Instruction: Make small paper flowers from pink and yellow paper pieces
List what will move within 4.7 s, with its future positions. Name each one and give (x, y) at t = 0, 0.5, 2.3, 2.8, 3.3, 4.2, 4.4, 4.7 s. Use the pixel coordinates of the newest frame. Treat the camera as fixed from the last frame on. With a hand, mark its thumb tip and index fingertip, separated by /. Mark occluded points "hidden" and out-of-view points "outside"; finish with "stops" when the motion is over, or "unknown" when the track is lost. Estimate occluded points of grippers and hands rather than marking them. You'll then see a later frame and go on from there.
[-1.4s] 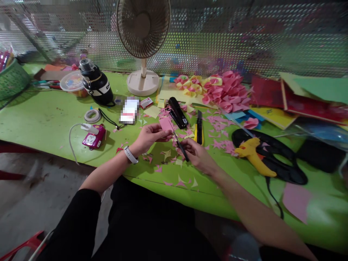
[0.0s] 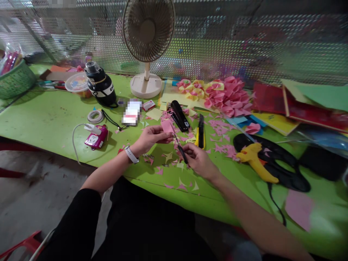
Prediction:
black-handled scissors: (179, 146) (179, 146) (210, 129) (207, 134) stops
small pink paper square: (167, 127) (168, 129) hidden (180, 165) stops
left hand: (174, 134)/(171, 133) (174, 138)/(173, 136) (180, 168)/(173, 166) (138, 131)/(137, 129) (144, 137)/(142, 135) (174, 140)/(174, 131) (174, 140)/(175, 129) (174, 134)/(175, 133)
right hand: (177, 154)/(179, 155) (176, 154)/(179, 154) (209, 134)/(213, 137) (207, 137)/(212, 138) (172, 142)/(176, 143) (171, 147)/(171, 148) (172, 147)/(171, 149) (175, 142)/(173, 144)

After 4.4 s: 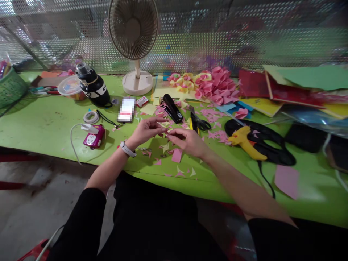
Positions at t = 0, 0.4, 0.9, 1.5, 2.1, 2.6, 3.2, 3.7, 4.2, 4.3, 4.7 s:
narrow pink paper strip: (166, 132) (168, 128) (168, 129) (172, 127) (172, 126) (171, 127) (169, 131) (170, 131) (171, 134) (172, 131) (160, 114)
left hand: (168, 131)/(169, 121) (167, 125)/(168, 124) (168, 129)/(166, 130) (167, 131)/(165, 129) (170, 134)/(172, 130) (167, 129)/(170, 124) (167, 132)/(170, 121) (169, 135)/(171, 123) (166, 137)/(169, 138) (168, 135)/(168, 136) (160, 117)/(159, 119)
right hand: (167, 137)/(166, 140) (169, 133)/(168, 135) (170, 134)/(167, 135) (177, 126)/(175, 125) (176, 128)/(176, 127) (175, 129)/(176, 134) (170, 137)/(171, 139) (175, 135)/(174, 136) (176, 138)/(174, 140) (180, 133)/(176, 129) (213, 112)/(212, 112)

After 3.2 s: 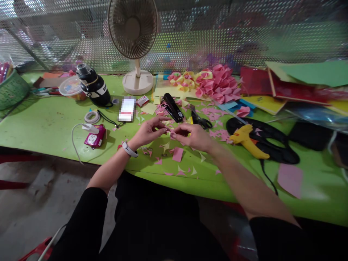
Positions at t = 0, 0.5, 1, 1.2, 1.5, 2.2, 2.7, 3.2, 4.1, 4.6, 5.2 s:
narrow pink paper strip: (170, 130) (170, 130) (171, 133) (172, 130) (161, 113) (123, 86) (141, 90) (141, 90) (134, 89) (162, 107) (178, 127)
black stapler: (172, 107) (172, 107) (172, 107) (172, 107) (172, 107) (172, 107) (172, 107) (172, 107) (203, 106) (179, 109) (177, 113)
yellow and black utility knife: (193, 117) (193, 117) (193, 117) (193, 117) (193, 117) (193, 117) (192, 121) (216, 107) (208, 118) (208, 118) (204, 107)
left hand: (168, 131)/(170, 120) (169, 134)/(171, 122) (167, 136)/(169, 137) (169, 134)/(169, 135) (160, 116)/(159, 118) (128, 97)/(130, 96) (143, 102)/(142, 103) (143, 102)/(142, 103) (136, 100)/(136, 100) (158, 116)/(159, 116) (173, 133)/(174, 134)
right hand: (170, 136)/(172, 138) (175, 134)/(174, 135) (176, 137)/(174, 139) (180, 132)/(176, 128) (214, 110)/(213, 110) (204, 112)/(206, 116) (192, 133)/(197, 124) (215, 117)/(218, 115) (210, 107)/(211, 110) (183, 112)/(185, 111) (197, 113)/(199, 108)

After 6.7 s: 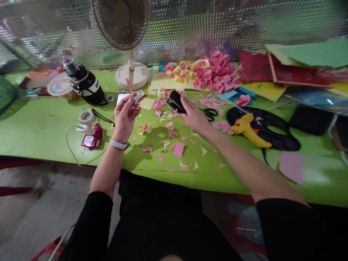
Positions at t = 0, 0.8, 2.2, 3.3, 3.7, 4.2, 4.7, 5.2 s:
narrow pink paper strip: (130, 87) (124, 86) (168, 114) (171, 121) (170, 123) stops
black stapler: (177, 102) hidden (185, 104) stops
left hand: (132, 97)/(133, 96) (125, 96)/(128, 95) (166, 122)/(166, 122) (168, 128)/(169, 123) (170, 129)/(168, 125) (169, 129)/(169, 126) (170, 128)/(170, 126) (169, 126)/(166, 125)
right hand: (182, 114)/(181, 96) (161, 100)/(156, 99) (169, 126)/(173, 123) (171, 126)/(173, 126) (170, 127)/(171, 127) (169, 129)/(170, 128) (170, 131)/(170, 128) (168, 131)/(165, 128)

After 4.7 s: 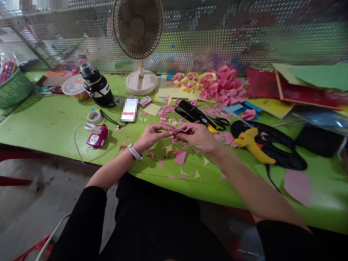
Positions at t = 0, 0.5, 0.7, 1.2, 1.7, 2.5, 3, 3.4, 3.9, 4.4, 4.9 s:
narrow pink paper strip: (177, 130) (174, 130) (174, 130) (175, 130) (175, 130) (174, 129) (156, 114) (172, 123) (173, 123) (178, 127) (173, 125)
left hand: (174, 134)/(174, 132) (173, 132)/(171, 131) (174, 132)/(172, 131) (174, 133)/(171, 132) (174, 133)/(171, 132) (173, 133)/(171, 131) (163, 121)/(162, 120) (169, 127)/(169, 128) (170, 126)/(172, 124) (176, 132)/(177, 132) (170, 126)/(172, 127)
right hand: (174, 137)/(174, 134) (173, 137)/(169, 134) (173, 137)/(169, 134) (172, 136)/(170, 136) (172, 136)/(170, 135) (174, 135)/(171, 136) (178, 130)/(175, 128) (182, 129)/(177, 127) (173, 137)/(174, 135) (182, 124)/(183, 124) (182, 127)/(181, 116)

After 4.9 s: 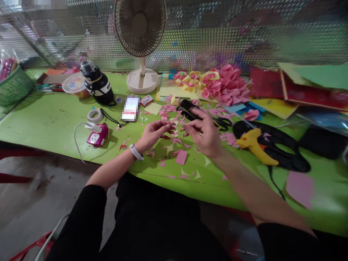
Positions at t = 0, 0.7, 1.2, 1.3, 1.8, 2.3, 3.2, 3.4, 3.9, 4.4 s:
narrow pink paper strip: (174, 125) (176, 127) (176, 129) (176, 129) (175, 129) (177, 130) (178, 131) (176, 132) (176, 131) (178, 131)
left hand: (172, 126)/(173, 126) (173, 128)/(174, 127) (173, 131)/(173, 130) (173, 132)/(173, 130) (173, 131)/(172, 130) (175, 133)/(174, 130) (176, 137)/(174, 134) (175, 135)/(171, 133) (175, 135)/(172, 133) (176, 136)/(175, 132)
right hand: (184, 127)/(183, 116) (178, 131)/(176, 132) (178, 133)/(174, 134) (178, 133)/(173, 134) (176, 136)/(171, 134) (176, 135)/(171, 136) (176, 138)/(172, 139) (175, 136)/(172, 137) stops

